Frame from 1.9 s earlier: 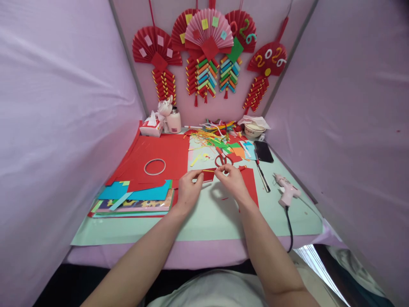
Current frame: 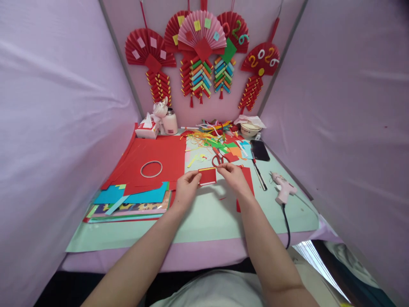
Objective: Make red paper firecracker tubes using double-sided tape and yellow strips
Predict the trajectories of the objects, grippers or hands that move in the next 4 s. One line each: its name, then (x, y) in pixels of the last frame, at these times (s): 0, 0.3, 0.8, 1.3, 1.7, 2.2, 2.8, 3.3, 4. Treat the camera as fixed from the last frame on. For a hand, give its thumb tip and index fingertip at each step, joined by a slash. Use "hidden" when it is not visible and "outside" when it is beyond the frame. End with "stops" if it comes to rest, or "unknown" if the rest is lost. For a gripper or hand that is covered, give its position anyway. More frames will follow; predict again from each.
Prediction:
yellow paper strip: (206, 169) (207, 172) (206, 172) (206, 173) (200, 177) (197, 166) (204, 182) (207, 188) (206, 191)
left hand: (202, 174)/(202, 174) (205, 175)/(204, 173) (203, 174)/(203, 171) (202, 173)/(199, 165) (205, 176)/(199, 167) (193, 171)/(192, 163) (197, 169)/(197, 168) (203, 175)/(203, 175) (206, 180)/(211, 180)
right hand: (219, 169)/(217, 170) (214, 172)/(213, 175) (214, 172)/(212, 175) (215, 172)/(212, 174) (209, 176)/(209, 178) (213, 170)/(210, 171) (213, 172)/(208, 171) (211, 173)/(209, 171) (208, 177)/(207, 178)

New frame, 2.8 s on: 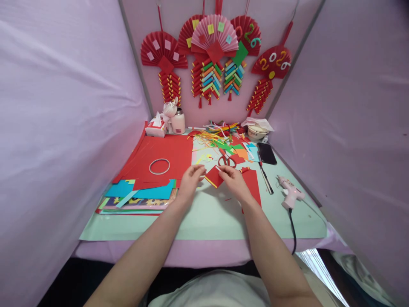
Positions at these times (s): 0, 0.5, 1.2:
yellow paper strip: (210, 182) (213, 188) (212, 191)
left hand: (204, 168)/(204, 167) (209, 174)/(210, 174) (213, 179)/(218, 180)

